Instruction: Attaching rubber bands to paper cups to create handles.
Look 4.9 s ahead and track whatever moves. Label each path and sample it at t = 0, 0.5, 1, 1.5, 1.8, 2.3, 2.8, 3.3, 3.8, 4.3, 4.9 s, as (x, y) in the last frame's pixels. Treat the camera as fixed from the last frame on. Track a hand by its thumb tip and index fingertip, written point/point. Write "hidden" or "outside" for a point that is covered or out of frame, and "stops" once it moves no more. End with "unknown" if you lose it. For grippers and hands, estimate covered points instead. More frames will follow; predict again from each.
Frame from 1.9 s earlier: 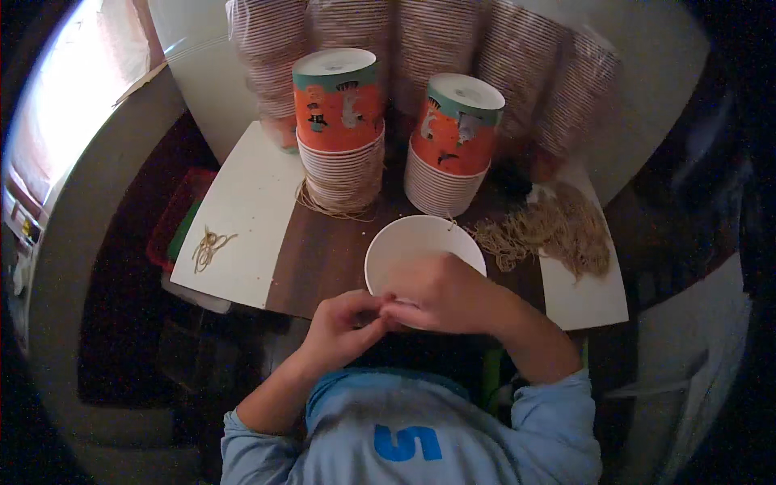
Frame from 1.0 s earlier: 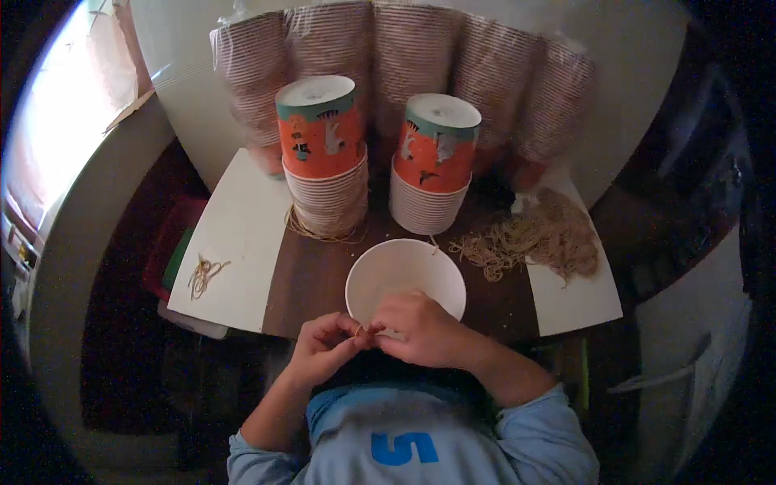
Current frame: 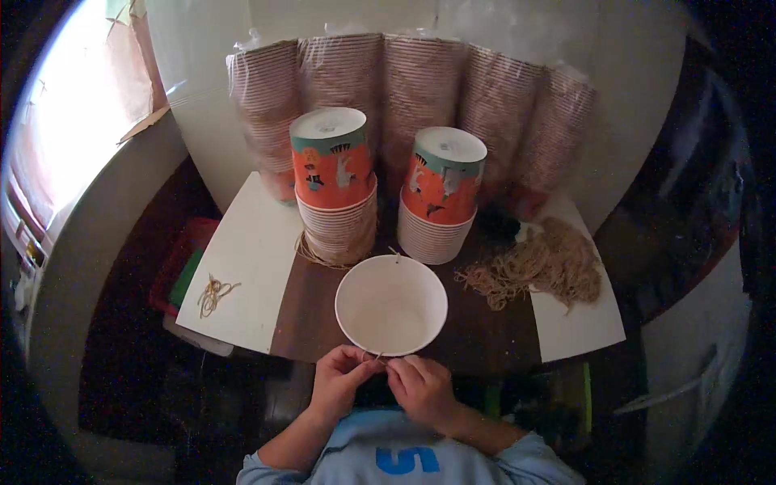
orange and green paper cup: (390, 304) (372, 297) (363, 298) (363, 298) (363, 297) (364, 298) (365, 295) (357, 296) (361, 306) (379, 303) (371, 289)
piece of tan string: (377, 358) (376, 353) (372, 355) (373, 357) (371, 355) (371, 355) (367, 356) (367, 354) (370, 364) (342, 346) (372, 345)
left hand: (372, 363)/(367, 359) (372, 362)/(368, 359) (368, 367)/(363, 363) (365, 366)/(359, 363) (366, 370)/(365, 358) (367, 367)/(363, 360) (359, 364)/(359, 361) (357, 364)/(359, 359) (357, 375)/(354, 375) (314, 346)/(321, 347) (360, 356)/(361, 354)
right hand: (391, 372)/(393, 363) (388, 354)/(387, 349) (381, 355)/(375, 352) (383, 357)/(373, 355) (385, 357)/(374, 356) (384, 354)/(374, 355) (386, 352)/(380, 350) (394, 347)/(403, 334) (384, 360)/(384, 355) (387, 353)/(387, 345) (382, 259)/(387, 247)

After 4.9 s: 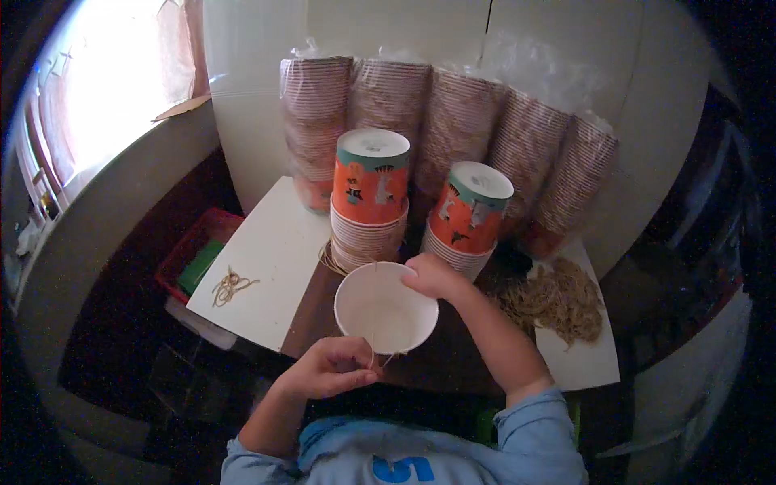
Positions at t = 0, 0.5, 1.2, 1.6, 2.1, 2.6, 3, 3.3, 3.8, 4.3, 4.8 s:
orange and green paper cup: (386, 308) (330, 227) (375, 171) (367, 176) stops
orange and green paper cup: (470, 209) (470, 209) (470, 209) (463, 208) (480, 178) (429, 282) (400, 322) stops
piece of tan string: (381, 363) (375, 318) hidden hidden hidden hidden hidden hidden hidden hidden hidden
piece of tan string: hidden hidden hidden hidden hidden hidden hidden (475, 303) (524, 268) (612, 213) (625, 199)
left hand: (367, 372)/(368, 370) (299, 274)/(263, 210) (370, 197)/(333, 160) (363, 298)/(342, 264) (368, 306)/(352, 277) (363, 304)/(359, 285) (353, 318)/(366, 296) (360, 315)/(368, 297) (348, 307)/(343, 287) (353, 315)/(350, 298) (343, 313)/(341, 299)
right hand: (400, 279)/(407, 269) (407, 271)/(402, 208) (383, 186)/(403, 163) (460, 213)/(472, 190) (500, 178)/(509, 158) (499, 280)/(487, 276) (466, 315)/(465, 313) (480, 305)/(484, 298) (535, 243)/(530, 244) (656, 103)/(655, 102) (658, 101)/(654, 94)

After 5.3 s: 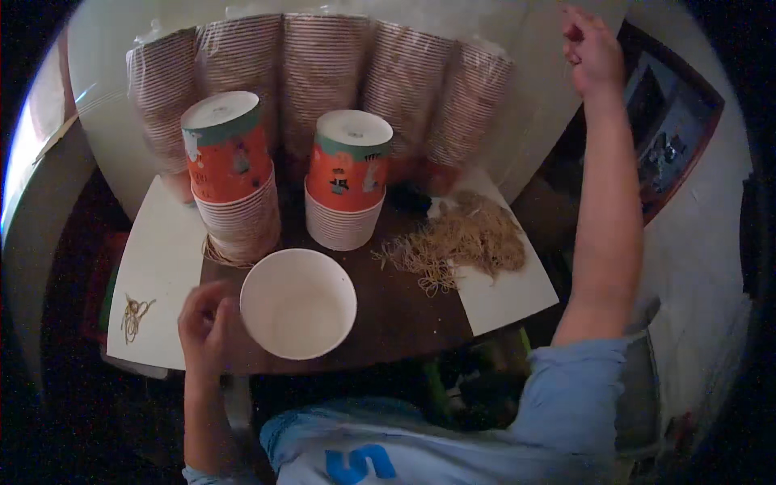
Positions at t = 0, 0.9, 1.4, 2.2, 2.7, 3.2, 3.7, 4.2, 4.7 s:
orange and green paper cup: (298, 303) (298, 303) (298, 303) (298, 303) (298, 303) (298, 303) (333, 297) (327, 317) (328, 318)
piece of tan string: (533, 109) (328, 298) (315, 329) (325, 389) (320, 401) (330, 347) (374, 282) (326, 299) (276, 316)
left hand: (231, 304)/(225, 288) (300, 321)/(312, 312) (307, 334)/(320, 338) (316, 400)/(318, 389) (310, 411)/(311, 401) (311, 342)/(315, 327) (292, 275)/(296, 265) (263, 320)/(266, 312) (261, 324)/(263, 318)
right hand: (540, 13)/(534, 11) (345, 302)/(339, 296) (332, 334)/(321, 322) (335, 393)/(326, 384) (344, 402)/(325, 397) (344, 346)/(339, 340) (382, 282)/(383, 278) (334, 297)/(333, 292) (286, 314)/(287, 313)

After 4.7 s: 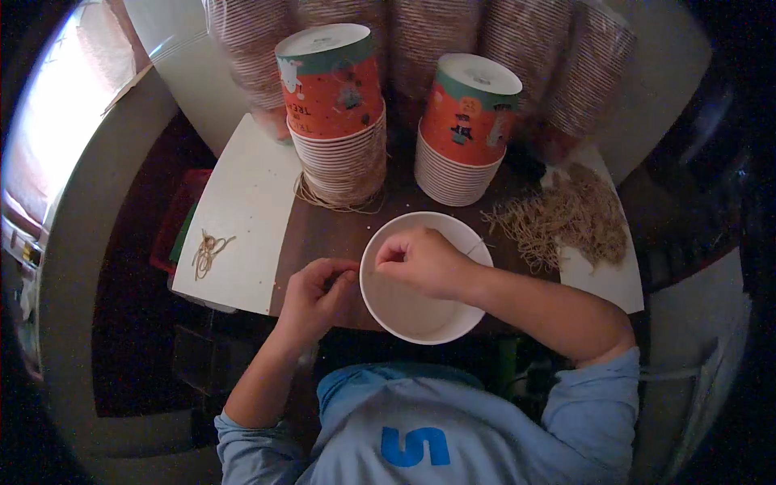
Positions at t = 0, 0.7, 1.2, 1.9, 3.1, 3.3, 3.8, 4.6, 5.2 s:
orange and green paper cup: (426, 278) (426, 278) (427, 278) (429, 260) (434, 245) (435, 245) (428, 243) (371, 247) (374, 243)
piece of tan string: (371, 269) (370, 266) (368, 267) (360, 295) (402, 309) (407, 314) (402, 310) (392, 309) (390, 304)
left hand: (351, 276)/(355, 268) (357, 277)/(357, 267) (359, 279)/(359, 267) (325, 298)/(334, 304) (389, 339)/(389, 325) (393, 330)/(403, 301) (397, 316)/(396, 305) (391, 323)/(395, 320) (387, 324)/(385, 308)
right hand: (383, 269)/(383, 267) (378, 264)/(379, 264) (375, 268)/(380, 268) (441, 352)/(441, 332) (402, 332)/(404, 324) (405, 337)/(406, 330) (414, 327)/(416, 318) (405, 312)/(392, 307) (402, 312)/(389, 306)

